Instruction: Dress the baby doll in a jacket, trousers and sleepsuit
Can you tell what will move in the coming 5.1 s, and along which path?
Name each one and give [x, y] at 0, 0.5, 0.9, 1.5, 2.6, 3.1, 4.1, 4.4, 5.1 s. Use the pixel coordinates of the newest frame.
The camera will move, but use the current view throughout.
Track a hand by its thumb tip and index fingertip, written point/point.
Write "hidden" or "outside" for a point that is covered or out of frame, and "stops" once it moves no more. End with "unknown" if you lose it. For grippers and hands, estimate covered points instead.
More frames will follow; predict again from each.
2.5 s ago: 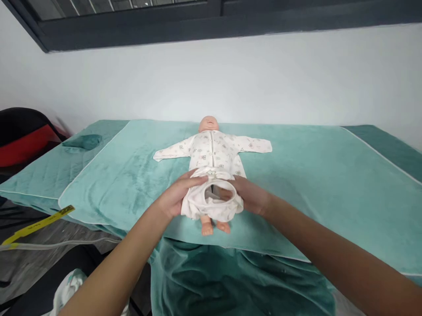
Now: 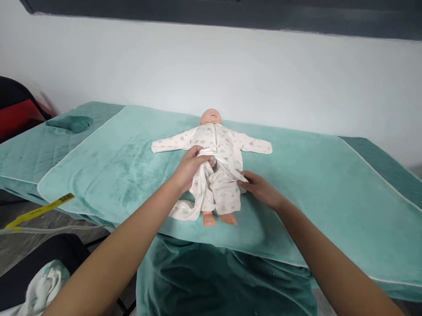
white patterned baby trousers: [212, 186] [214, 186] [205, 190] [201, 193] [210, 188] [210, 189] [205, 223] [204, 223] [206, 211]
left hand: [213, 157]/[207, 156] [220, 176]/[218, 176] [213, 160]/[212, 158] [209, 157]/[211, 161] [208, 166]/[213, 164] [209, 166]/[212, 165] [197, 226]/[194, 222] [196, 223]/[197, 221] [194, 210]/[190, 207]
right hand: [239, 182]/[234, 178] [231, 164]/[229, 165] [208, 176]/[210, 173] [206, 180]/[207, 176] [210, 178]/[206, 176] [208, 177]/[205, 178] [204, 208]/[209, 206] [204, 206]/[207, 204] [206, 203]/[213, 201]

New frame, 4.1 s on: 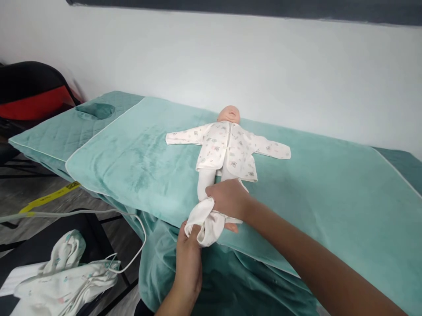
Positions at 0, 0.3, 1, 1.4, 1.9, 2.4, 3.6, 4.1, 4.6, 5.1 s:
white patterned baby trousers: [210, 219] [209, 219] [213, 208] [211, 201] [212, 190] [214, 193] [212, 193] [215, 192] [215, 187] [216, 183]
white patterned baby jacket: [228, 148] [228, 148] [228, 148] [228, 148] [228, 148] [222, 140] [230, 142] stops
left hand: [202, 221]/[200, 217] [202, 218]/[203, 216] [201, 205]/[197, 202] [196, 191]/[195, 188] [201, 153]/[200, 162] [214, 169]/[214, 159] [202, 136]/[205, 131] [195, 136]/[198, 135] [209, 155]/[204, 156] [210, 145]/[206, 148]
right hand: [211, 204]/[216, 203] [211, 203]/[214, 201] [214, 200]/[221, 199] [212, 198]/[219, 196] [222, 174]/[230, 173] [226, 167]/[233, 158] [228, 183]/[231, 184] [234, 176]/[237, 178] [237, 162]/[238, 163] [240, 146]/[244, 150]

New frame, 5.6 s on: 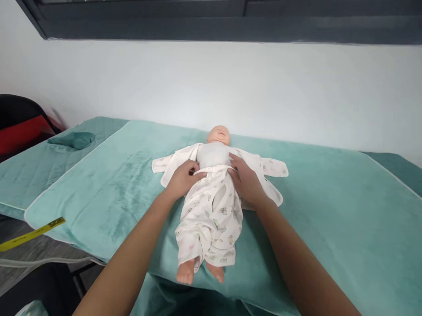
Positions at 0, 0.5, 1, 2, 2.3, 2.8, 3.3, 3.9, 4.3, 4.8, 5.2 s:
white patterned baby trousers: [211, 218] [213, 212] [214, 215] [211, 225] [211, 224] [215, 220] [218, 219] [209, 222] [209, 226] [210, 224] [210, 215]
left hand: [205, 173]/[197, 175] [197, 161]/[195, 165] [198, 184]/[199, 176] [193, 177]/[186, 179] [190, 177]/[185, 182] [195, 187]/[195, 183] [205, 179]/[197, 182] [197, 179]/[194, 174] [197, 178]/[195, 177] [199, 169]/[195, 173] [199, 154]/[198, 155]
right hand: [230, 170]/[228, 170] [228, 156]/[231, 158] [237, 180]/[237, 179] [237, 198]/[238, 198] [237, 193]/[245, 197] [238, 180]/[238, 183] [235, 182]/[233, 169] [243, 178]/[242, 173] [236, 186]/[238, 185] [235, 175]/[241, 179] [233, 157]/[238, 162]

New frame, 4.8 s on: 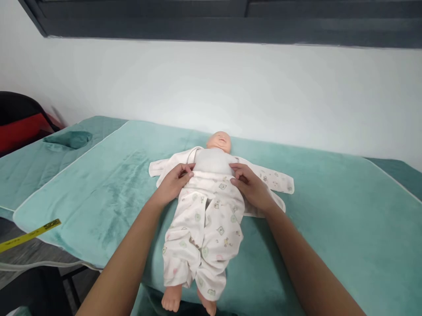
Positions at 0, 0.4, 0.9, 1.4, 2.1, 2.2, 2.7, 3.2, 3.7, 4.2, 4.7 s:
white patterned baby trousers: [205, 231] [206, 221] [207, 218] [206, 216] [206, 219] [208, 218] [215, 218] [213, 216] [218, 216] [218, 215] [220, 218]
baby doll: [211, 192] [211, 192] [211, 192] [211, 192] [211, 191] [212, 190] [217, 190] [216, 189] [219, 189] stops
left hand: [194, 173]/[191, 176] [196, 157]/[194, 158] [202, 160]/[200, 161] [195, 152]/[194, 153] [190, 180]/[194, 176] [193, 179]/[196, 174] [205, 179]/[205, 171] [204, 175]/[200, 172] [200, 169]/[196, 172] [199, 174]/[198, 173] unknown
right hand: [232, 180]/[238, 184] [231, 160]/[236, 165] [225, 162]/[227, 162] [225, 152]/[229, 157] [235, 180]/[230, 180] [235, 181]/[230, 177] [235, 181]/[233, 177] [234, 175]/[237, 177] [238, 170]/[236, 169] [239, 174]/[235, 173] [241, 171]/[239, 174]

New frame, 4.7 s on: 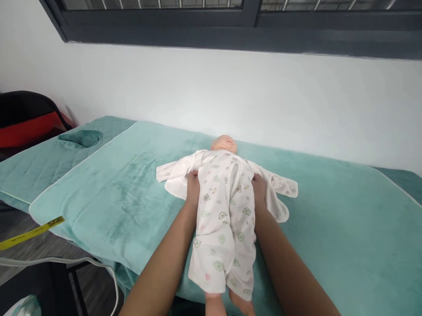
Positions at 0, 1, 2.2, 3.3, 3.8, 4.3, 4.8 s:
white patterned baby trousers: [224, 221] [223, 218] [217, 216] [221, 222] [224, 218] [226, 227] [223, 229]
right hand: [246, 175]/[244, 178] [250, 166]/[247, 163] [226, 219]/[223, 203] outside [243, 299]/[233, 295] outside outside

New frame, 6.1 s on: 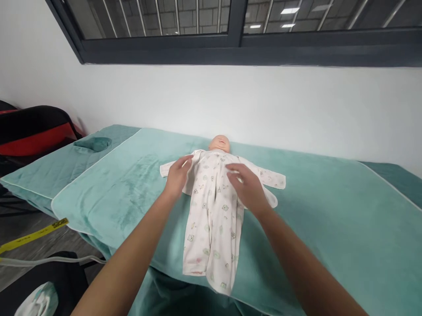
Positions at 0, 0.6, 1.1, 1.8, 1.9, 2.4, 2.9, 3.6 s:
white patterned baby trousers: [214, 218] [216, 196] [213, 214] stops
left hand: [192, 161]/[195, 158] [203, 154]/[203, 156] [196, 161]/[200, 159] [188, 196]/[193, 195] [189, 197]/[194, 194] [186, 205]/[192, 205] [170, 172]/[172, 174] [208, 158]/[214, 156]
right hand: [231, 173]/[226, 169] [223, 154]/[227, 158] [234, 159]/[232, 156] [244, 211]/[238, 206] [244, 213]/[240, 208] [246, 215]/[244, 217] [258, 185]/[265, 191] [225, 153]/[227, 157]

